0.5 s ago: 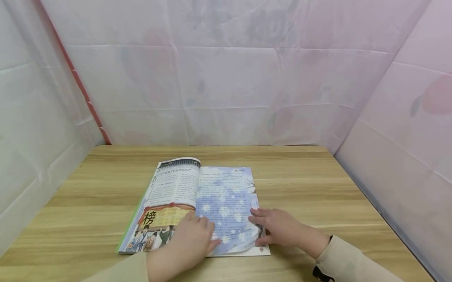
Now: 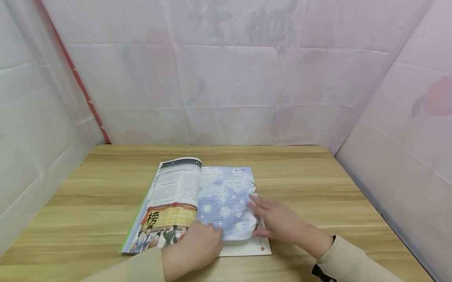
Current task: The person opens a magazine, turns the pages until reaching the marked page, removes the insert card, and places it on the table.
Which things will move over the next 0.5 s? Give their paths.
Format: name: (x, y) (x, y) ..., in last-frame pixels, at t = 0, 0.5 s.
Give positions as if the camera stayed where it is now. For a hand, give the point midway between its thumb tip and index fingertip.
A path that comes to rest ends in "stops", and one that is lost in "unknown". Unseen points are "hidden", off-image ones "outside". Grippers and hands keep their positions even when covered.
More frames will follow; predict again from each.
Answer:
left hand: (221, 246) (217, 234)
right hand: (255, 220) (261, 230)

